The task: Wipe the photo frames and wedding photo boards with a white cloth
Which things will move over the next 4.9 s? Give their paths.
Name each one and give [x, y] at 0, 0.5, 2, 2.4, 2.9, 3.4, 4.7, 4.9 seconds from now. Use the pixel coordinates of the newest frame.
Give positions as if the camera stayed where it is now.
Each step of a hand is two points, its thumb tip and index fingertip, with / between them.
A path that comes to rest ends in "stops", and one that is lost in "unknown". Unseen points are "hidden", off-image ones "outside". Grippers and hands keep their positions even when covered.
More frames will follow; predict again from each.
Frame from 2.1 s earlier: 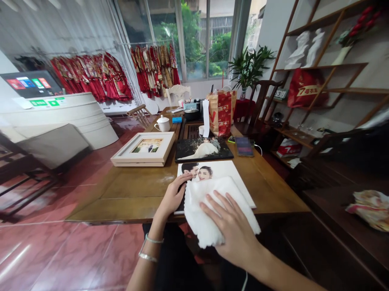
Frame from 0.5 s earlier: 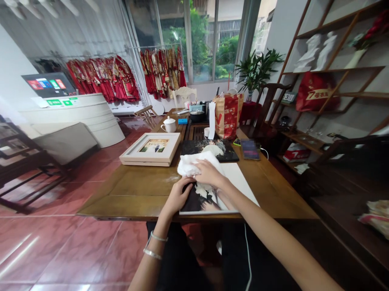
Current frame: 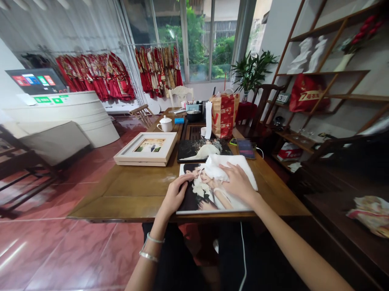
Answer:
white cloth: [230, 171] [213, 206] [232, 172] [232, 186] [226, 171] [242, 178] [219, 199] [214, 210]
left hand: [189, 182]/[196, 178] [186, 178]/[193, 174] [195, 188]/[198, 177] [195, 188]/[198, 177] [196, 190]/[199, 177] [194, 187]/[198, 176] [188, 181]/[195, 176] [189, 182]/[195, 176]
right hand: [220, 180]/[217, 168] [212, 232]/[195, 205] [217, 182]/[217, 169] [235, 202]/[218, 184] [218, 183]/[212, 169] [236, 189]/[227, 174] [205, 221]/[198, 193] [208, 239]/[191, 208]

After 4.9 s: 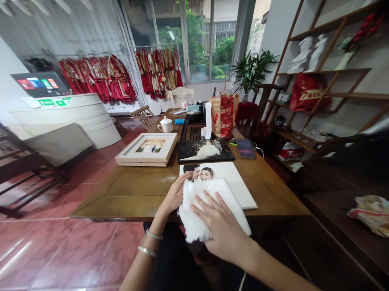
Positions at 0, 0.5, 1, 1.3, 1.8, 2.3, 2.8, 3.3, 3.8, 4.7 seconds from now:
white cloth: [213, 209] [234, 170] [210, 206] [225, 206] [224, 188] [236, 177] [197, 165] [235, 176] [233, 173] [228, 177]
right hand: [206, 237]/[191, 207] [218, 176]/[217, 166] [194, 230]/[195, 197] [222, 229]/[205, 202] [212, 205]/[207, 183] [229, 189]/[220, 173] [192, 171]/[191, 163] [236, 193]/[220, 176] [221, 187]/[214, 170] [215, 189]/[209, 172]

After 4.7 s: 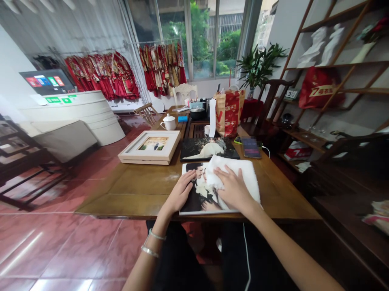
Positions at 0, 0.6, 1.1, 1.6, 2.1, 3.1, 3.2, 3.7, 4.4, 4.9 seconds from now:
white cloth: [233, 177] [240, 179] [222, 207] [243, 179] [225, 206] [232, 211] [222, 211] [244, 186] [236, 198] [231, 164]
right hand: [219, 189]/[213, 171] [228, 189]/[224, 171] [222, 232]/[201, 202] [229, 187]/[225, 173] [230, 231]/[207, 207] [240, 243]/[210, 208] [225, 244]/[201, 206] [242, 201]/[226, 182] [243, 220]/[217, 195] [223, 174]/[218, 162]

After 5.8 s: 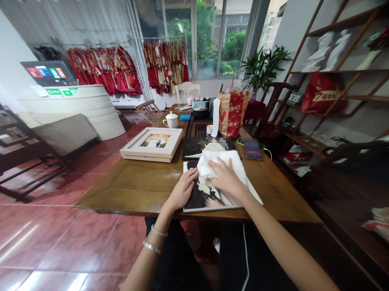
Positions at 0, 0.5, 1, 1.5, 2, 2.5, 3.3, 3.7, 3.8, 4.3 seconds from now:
white cloth: [222, 167] [220, 163] [225, 160] [239, 200] [240, 169] [241, 177] [230, 182] [243, 167] [247, 177] [235, 171]
right hand: [211, 178]/[207, 165] [207, 170]/[209, 168] [216, 167]/[212, 160] [244, 223]/[220, 197] [234, 181]/[225, 166] [238, 190]/[227, 173] [229, 200]/[213, 179] [238, 179]/[229, 165] [238, 192]/[229, 174] [228, 183]/[220, 169]

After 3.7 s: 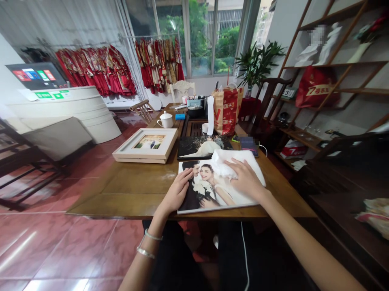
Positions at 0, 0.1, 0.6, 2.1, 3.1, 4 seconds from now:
white cloth: [237, 166] [241, 175] [229, 170] [204, 159] [235, 175] [226, 166]
right hand: [232, 178]/[224, 164] [233, 191]/[223, 173] [223, 182]/[215, 168] [200, 167]/[199, 161] [220, 183]/[219, 170] [214, 174]/[212, 167]

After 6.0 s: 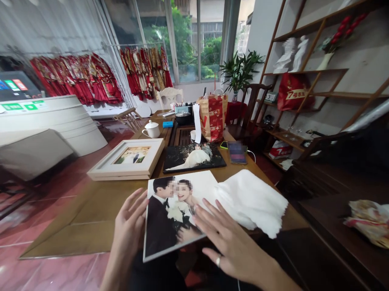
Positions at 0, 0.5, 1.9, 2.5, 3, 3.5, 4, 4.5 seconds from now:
white cloth: [252, 201] [252, 201] hidden [243, 194] [240, 194] [244, 192] [221, 181] [228, 209]
white wedding photo board: [184, 210] [165, 206] [173, 220] [192, 206] [195, 204] [198, 203] stops
left hand: [150, 199]/[143, 189] [106, 197]/[115, 182] [143, 215]/[147, 214] [171, 200]/[167, 199] [175, 203]/[164, 209] [175, 203]/[169, 193] [175, 201]/[177, 187] [175, 201]/[177, 187]
right hand: [211, 245]/[193, 217] [203, 225]/[191, 204] unknown

